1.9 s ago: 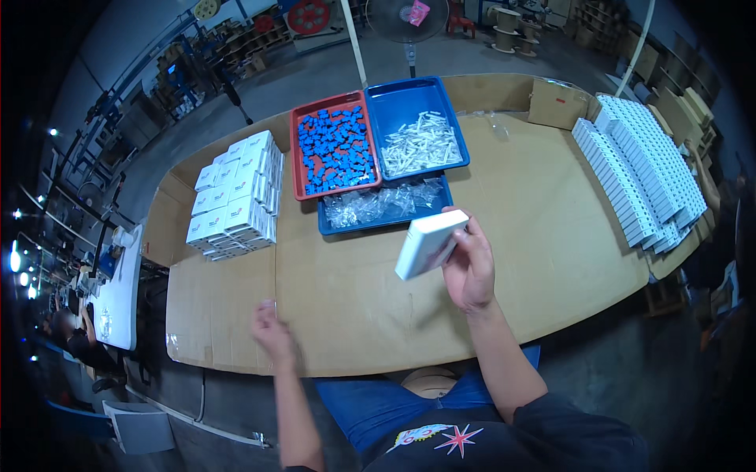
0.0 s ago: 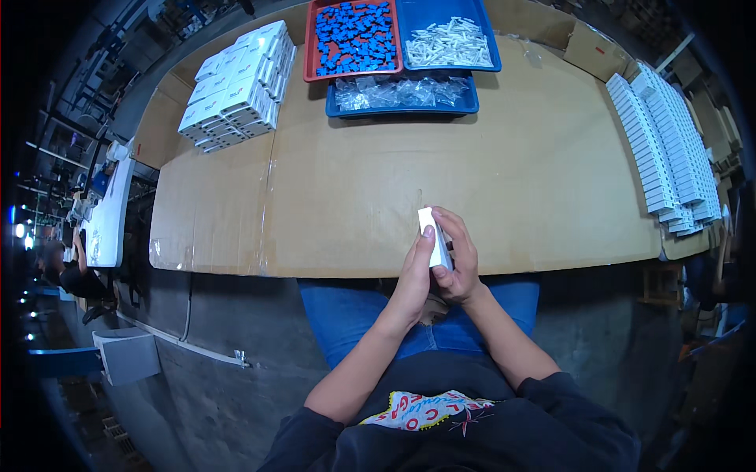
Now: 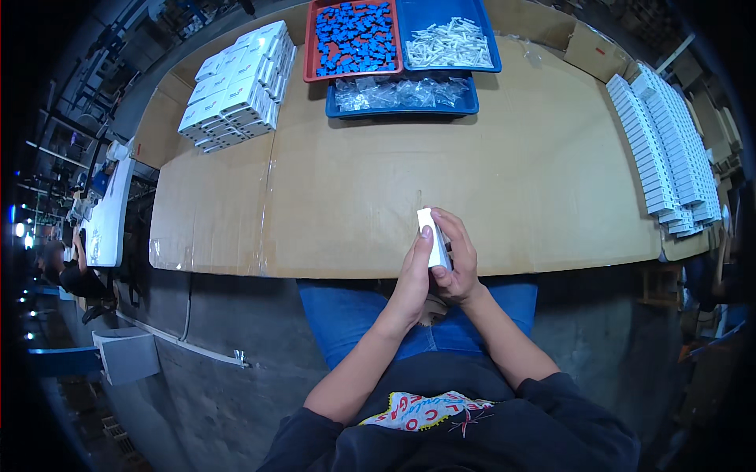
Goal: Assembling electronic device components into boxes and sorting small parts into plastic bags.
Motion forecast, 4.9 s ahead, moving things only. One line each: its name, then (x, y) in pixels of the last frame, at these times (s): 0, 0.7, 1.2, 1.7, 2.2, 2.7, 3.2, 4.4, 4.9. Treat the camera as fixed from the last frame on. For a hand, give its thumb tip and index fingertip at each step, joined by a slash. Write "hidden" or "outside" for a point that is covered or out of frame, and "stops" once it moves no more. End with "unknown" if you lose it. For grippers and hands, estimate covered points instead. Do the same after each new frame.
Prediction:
small white cardboard box: (433, 240) (427, 245) (408, 245) (392, 242) (391, 247) (396, 251) (408, 258) (395, 275) (400, 277)
left hand: (424, 230)/(443, 229) (420, 237)/(440, 238) (400, 237)/(410, 220) (384, 247)/(373, 208) (385, 267)/(373, 217) (392, 267)/(379, 220) (425, 286)/(383, 217) (393, 293)/(384, 241) (398, 294)/(391, 243)
right hand: (431, 270)/(436, 213) (437, 275)/(432, 221) (426, 259)/(418, 216) (401, 272)/(399, 233) (405, 274)/(402, 242) (414, 270)/(409, 241) (419, 251)/(403, 241) (406, 276)/(394, 248) (415, 275)/(401, 251)

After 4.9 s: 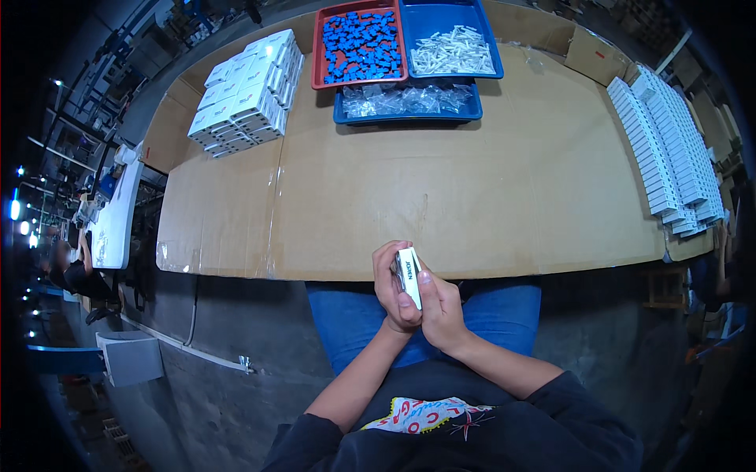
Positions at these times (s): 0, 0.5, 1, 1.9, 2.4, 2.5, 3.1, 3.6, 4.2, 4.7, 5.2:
small white cardboard box: (408, 277) (405, 258) (429, 268) (423, 250) (406, 254) (402, 254) (401, 255) (404, 255) (403, 261) (406, 252) (418, 259)
left hand: (406, 293)/(399, 245) (412, 290)/(387, 224) (400, 243)/(438, 243) (432, 263)/(425, 239) (387, 243)/(395, 225) (385, 243)/(397, 228) (383, 246)/(408, 240) (393, 248)/(409, 241) (390, 252)/(415, 255) (409, 252)/(380, 216) (417, 258)/(402, 218)
right hand: (422, 276)/(409, 252) (426, 270)/(414, 245) (422, 299)/(426, 239) (459, 264)/(427, 222) (425, 280)/(415, 243) (422, 280)/(413, 244) (422, 275)/(413, 245) (423, 275)/(418, 247) (423, 280)/(418, 253) (431, 265)/(420, 242) (424, 266)/(422, 240)

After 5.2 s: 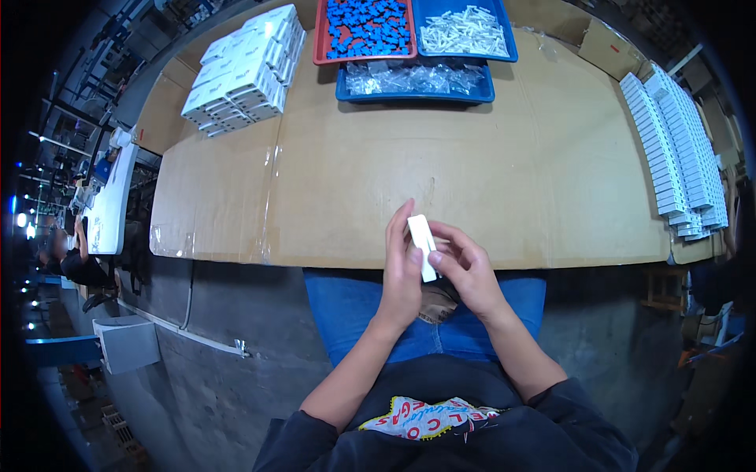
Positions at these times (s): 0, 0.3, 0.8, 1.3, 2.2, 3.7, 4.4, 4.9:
small white cardboard box: (423, 248) (413, 243) (407, 244) (408, 250) (420, 263) (406, 259) (425, 276) (441, 255)
left hand: (423, 248)/(407, 202) (389, 236)/(406, 205) (386, 259)/(391, 206) (385, 258)/(396, 210) (404, 292)/(409, 213) (423, 309)/(384, 218) (392, 250)/(435, 239) (424, 261)/(432, 236)
right hand: (429, 256)/(427, 227) (414, 271)/(423, 230) (413, 276)/(422, 233) (419, 273)/(424, 235) (447, 236)/(419, 236) (422, 273)/(416, 232) (411, 316)/(420, 238) (458, 301)/(442, 223)

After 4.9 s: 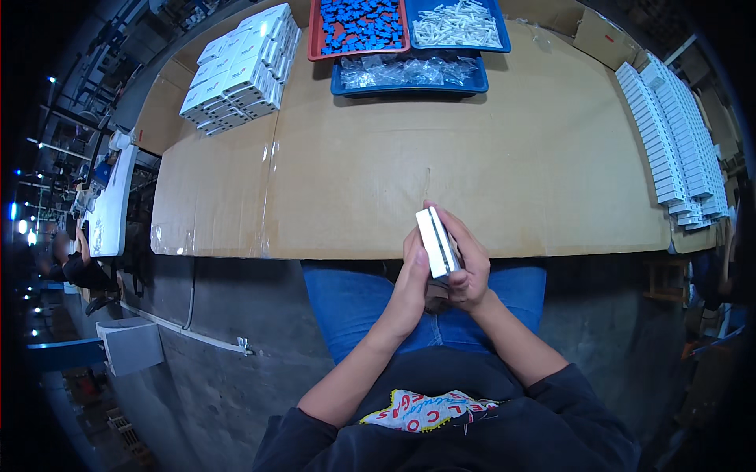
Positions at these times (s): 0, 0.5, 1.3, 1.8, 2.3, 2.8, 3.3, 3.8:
small white cardboard box: (437, 243) (402, 240) (403, 239) (389, 240) (422, 239) (399, 249) (394, 244) (397, 249)
left hand: (420, 249)/(429, 225) (370, 233)/(389, 211) (403, 238)/(408, 223) (380, 241)/(400, 232) (433, 265)/(389, 199) (370, 238)/(380, 204) (374, 253)/(374, 203) (382, 262)/(386, 208)
right hand: (454, 287)/(437, 211) (431, 268)/(422, 226) (428, 261)/(420, 232) (417, 262)/(405, 235) (427, 251)/(424, 222) (398, 272)/(402, 238) (403, 274)/(405, 238) (410, 278)/(412, 241)

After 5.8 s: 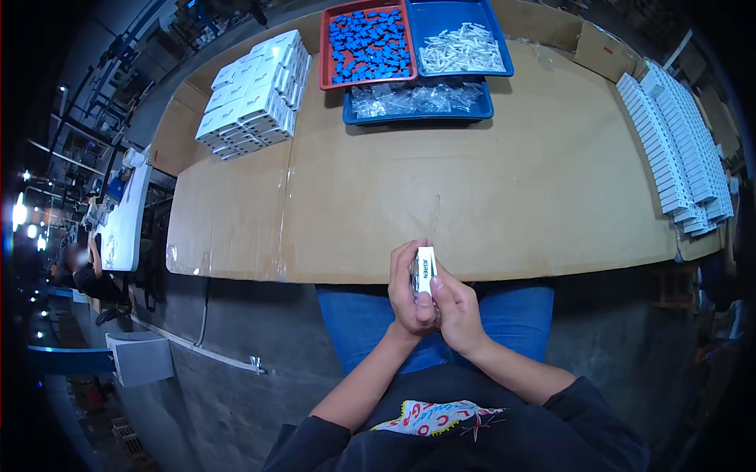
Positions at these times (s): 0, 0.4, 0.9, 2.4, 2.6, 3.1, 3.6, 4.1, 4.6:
small white cardboard box: (424, 275) (421, 289) (413, 268) (420, 263) (416, 263) (418, 263) (422, 260) (416, 266) (410, 269)
left hand: (426, 290)/(417, 242) (414, 308)/(411, 254) (385, 269)/(401, 233) (404, 259)/(407, 239) (399, 260)/(414, 245) (409, 261)/(419, 252) (409, 256)/(434, 260) (405, 262)/(430, 267) (397, 266)/(420, 262)

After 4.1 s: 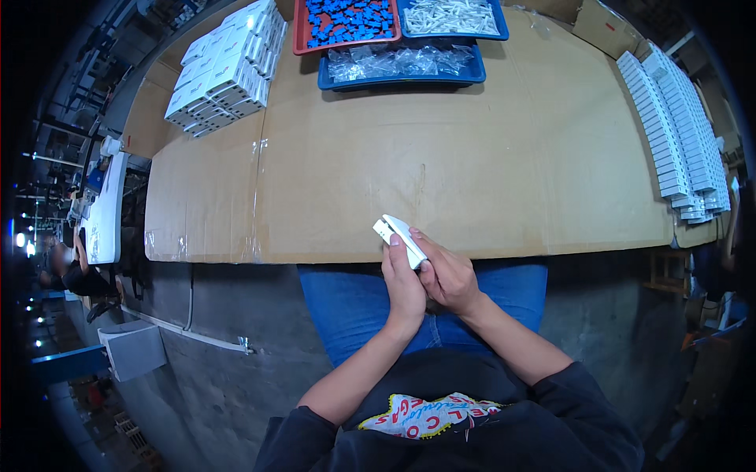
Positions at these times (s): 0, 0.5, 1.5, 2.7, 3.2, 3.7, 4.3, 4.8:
small white cardboard box: (400, 241) (393, 244) (395, 237) (416, 259) (416, 254) (407, 262) (419, 254) (428, 251)
left hand: (388, 237)/(416, 242) (379, 242)/(405, 236) (371, 238)/(387, 201) (402, 298)/(395, 209) (427, 278)/(407, 216) (411, 277)/(400, 225) (434, 293)/(398, 217) (394, 235)/(430, 229)
right hand: (424, 258)/(420, 233) (416, 260)/(411, 237) (400, 265)/(404, 227) (435, 238)/(408, 238) (429, 243)/(419, 229) (416, 262)/(407, 235) (437, 252)/(415, 226) (416, 288)/(423, 219)

